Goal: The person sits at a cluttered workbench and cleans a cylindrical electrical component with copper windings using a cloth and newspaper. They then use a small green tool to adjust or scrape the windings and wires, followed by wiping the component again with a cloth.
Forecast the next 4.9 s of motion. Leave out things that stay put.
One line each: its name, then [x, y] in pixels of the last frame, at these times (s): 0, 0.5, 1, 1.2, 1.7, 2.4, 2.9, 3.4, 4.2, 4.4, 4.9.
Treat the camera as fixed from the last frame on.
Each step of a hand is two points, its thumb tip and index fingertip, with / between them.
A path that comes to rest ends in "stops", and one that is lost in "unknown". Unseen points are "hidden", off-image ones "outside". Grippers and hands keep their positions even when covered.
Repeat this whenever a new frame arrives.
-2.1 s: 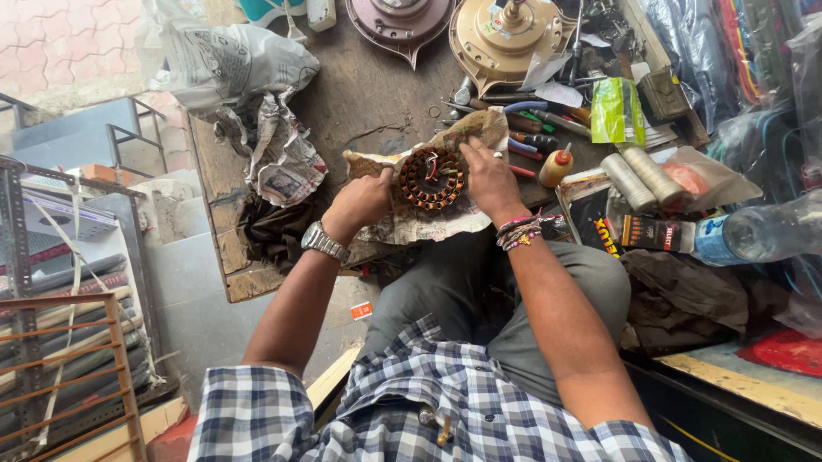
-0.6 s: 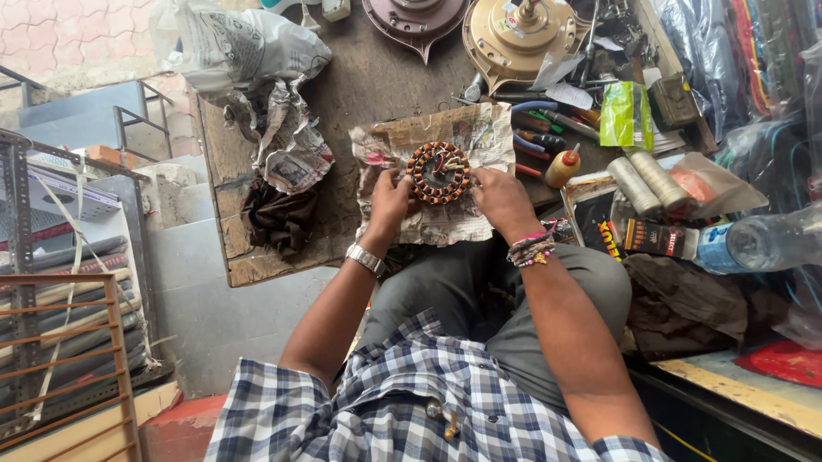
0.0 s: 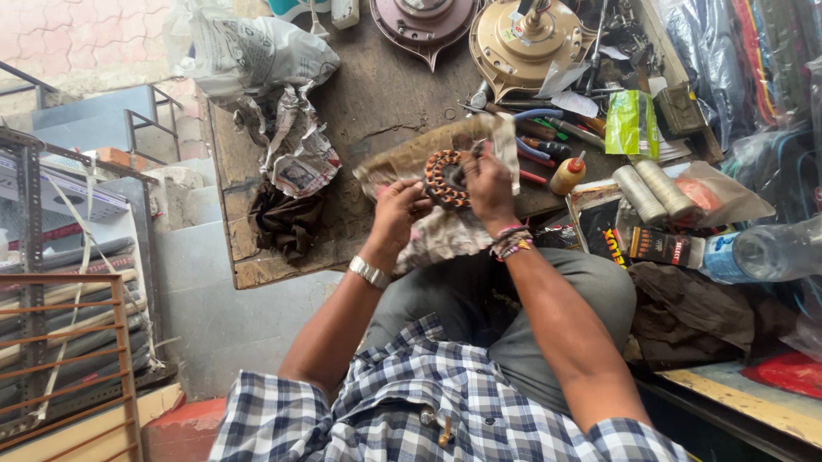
copper-wound fan stator with shaft: [448, 178] [549, 153] [505, 159] [494, 162] [517, 153] [503, 157] [510, 160] [508, 162] [507, 164] [504, 164] [498, 167]
brown-stained newspaper sheet: [430, 199] [470, 157] [437, 159] [433, 163] [367, 151] stops
left hand: [418, 181]/[422, 180] [445, 188]/[428, 164] [381, 180]/[380, 178] [370, 184]/[371, 183] [309, 190]/[301, 181] [487, 167]/[488, 155] [493, 177]/[472, 130] [492, 175]/[493, 160] [467, 180]/[462, 164] [489, 174]/[487, 160] [481, 174]/[485, 167]
right hand: [462, 151]/[466, 169] [570, 146]/[526, 126] [564, 148]/[534, 148] [558, 149]/[524, 152] [578, 145]/[550, 145] [559, 141]/[526, 145] [572, 143]/[536, 144] [570, 144]/[533, 148] [574, 141]/[538, 144] [564, 144]/[529, 148] [559, 141]/[527, 145]

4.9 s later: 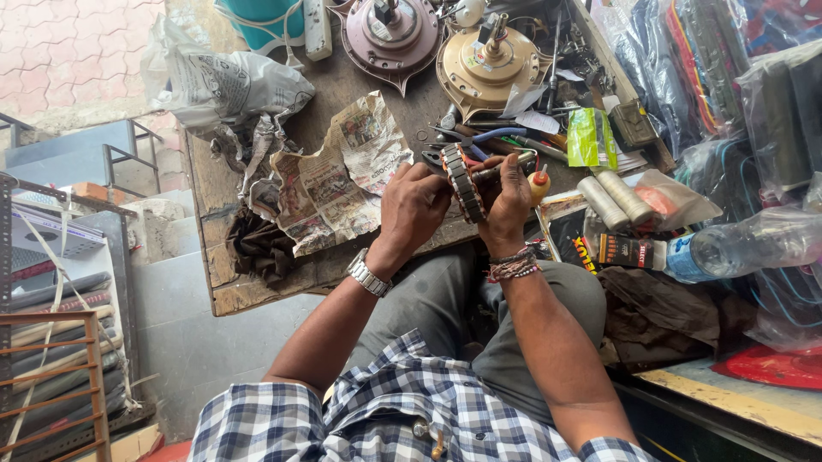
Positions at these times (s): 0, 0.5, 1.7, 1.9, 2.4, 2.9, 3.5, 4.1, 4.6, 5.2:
crumpled white newspaper: [261, 159] [261, 159] [261, 159] [261, 159] [261, 159] [261, 159] [261, 159] [257, 165] [340, 160] [391, 161]
left hand: [449, 191]/[451, 184] [432, 177]/[426, 185] [462, 190]/[459, 177] [469, 199]/[456, 167] [459, 190]/[457, 178] [459, 196]/[453, 183] [428, 205]/[420, 200] [274, 201]/[247, 195] [381, 179]/[375, 164] [395, 200]/[361, 156]

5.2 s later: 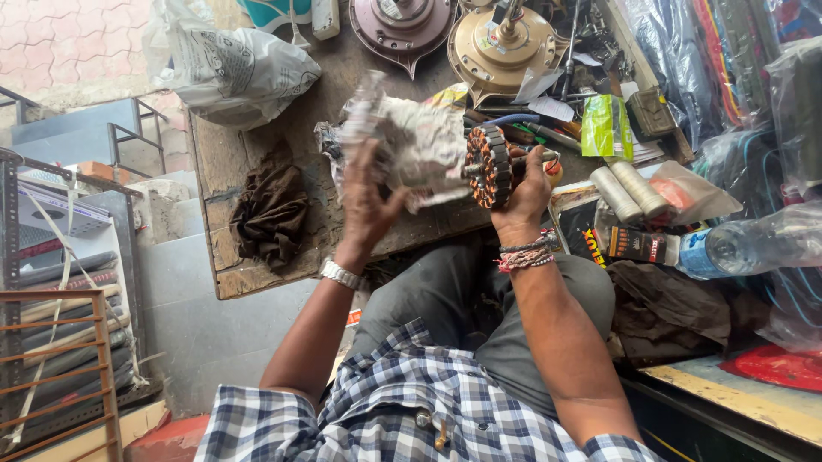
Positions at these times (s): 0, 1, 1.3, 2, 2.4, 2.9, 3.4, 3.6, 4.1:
crumpled white newspaper: [401, 144] [423, 162] [428, 167] [425, 171] [428, 166] [378, 131] [422, 148] [388, 130] [390, 134]
left hand: [403, 185]/[368, 138] [405, 191]/[417, 176] [458, 197]/[462, 162] [452, 183]/[448, 171] [448, 181]/[446, 169] [347, 127]/[342, 116] [452, 186]/[450, 161] [410, 145]/[396, 136] [405, 200]/[400, 144]
right hand: [544, 147]/[517, 153] [535, 146]/[508, 151] [532, 151]/[503, 154] [531, 152]/[502, 159] [529, 155]/[496, 157] [549, 151]/[518, 152] stops

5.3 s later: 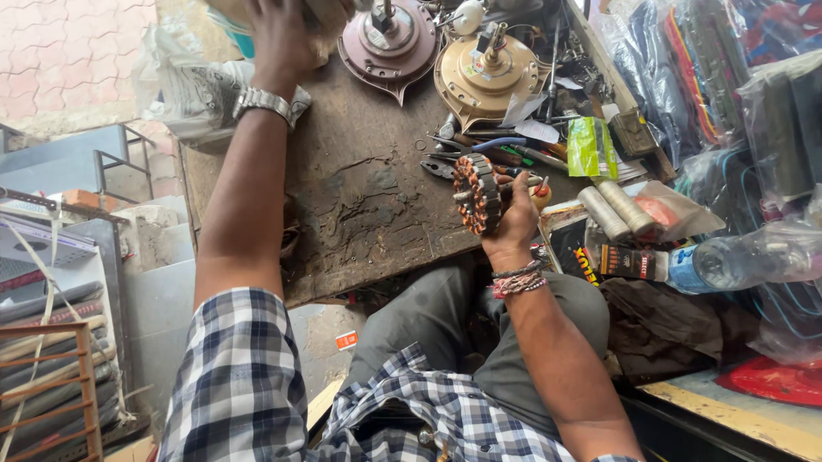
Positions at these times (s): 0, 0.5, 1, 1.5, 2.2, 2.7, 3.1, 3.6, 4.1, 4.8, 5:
copper-wound fan stator with shaft: [478, 194] [449, 228] [442, 228] [405, 203] stops
brown-stained newspaper sheet: [238, 15] [266, 51] stops
crumpled white newspaper: [315, 15] [332, 42] stops
small green-handled scraper: [511, 150] [511, 150] [511, 150] [511, 150] [511, 150] [535, 166] [558, 169] [458, 207] [452, 204] [440, 220] [427, 220]
left hand: [314, 45]/outside [432, 231]/[454, 221] [437, 241]/[444, 222] [410, 191]/[394, 180] [414, 187]/[389, 175] [421, 177]/[395, 172] [418, 170]/[396, 170] [406, 160]/[398, 175] [397, 157]/[392, 171] [401, 160]/[395, 174] [406, 160]/[396, 172]
right hand: [527, 177]/[502, 182] [468, 186]/[450, 200] [455, 180]/[437, 196] [532, 164]/[535, 158] [529, 164]/[532, 157] [544, 181]/[552, 174] [563, 184]/[572, 176] [465, 225]/[476, 221] [461, 197]/[463, 197] [438, 204]/[447, 202] [427, 210]/[436, 208]

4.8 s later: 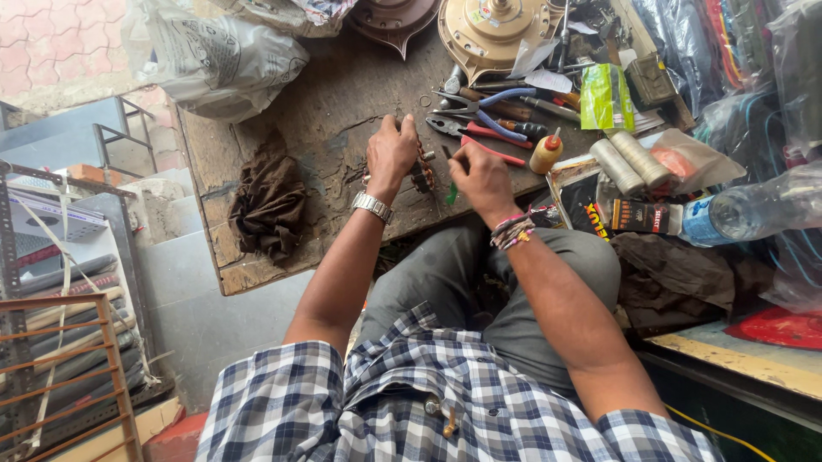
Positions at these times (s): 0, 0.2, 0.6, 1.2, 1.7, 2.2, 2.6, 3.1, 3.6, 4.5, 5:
small green-handled scraper: [451, 180] [437, 180] [437, 179] [447, 170] [446, 186] [444, 188] [438, 191] stops
right hand: [449, 162]/[458, 161] [438, 170]/[446, 166] [438, 164]/[449, 166] [442, 163]/[449, 163] [442, 165]/[444, 152] [437, 167]/[438, 153] [436, 170]/[436, 155] [434, 168]/[435, 154] [439, 166]/[439, 153] [435, 167]/[432, 148] [435, 167]/[432, 148]

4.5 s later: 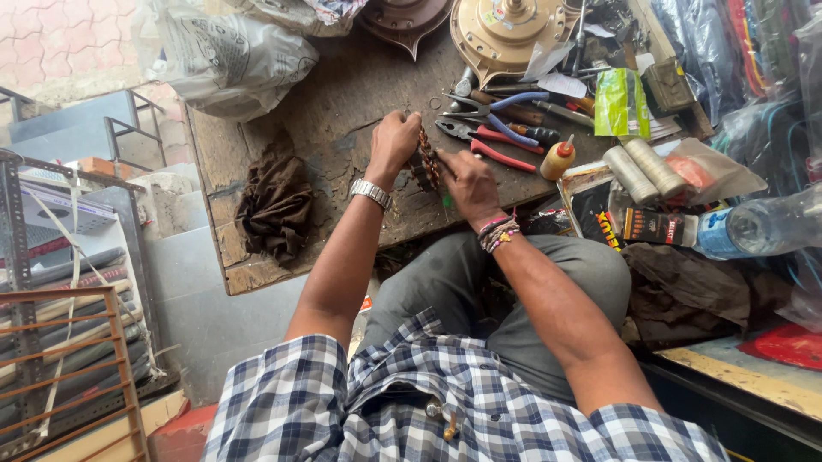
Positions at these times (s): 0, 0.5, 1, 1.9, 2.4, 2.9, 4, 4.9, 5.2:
left hand: [415, 111]/[409, 130] [415, 112]/[410, 131] [415, 113]/[409, 130] [423, 125]/[409, 131] [424, 140]/[402, 115] [424, 147]/[407, 128] [424, 148]/[408, 130] [435, 159]/[407, 126] [441, 173]/[410, 128]

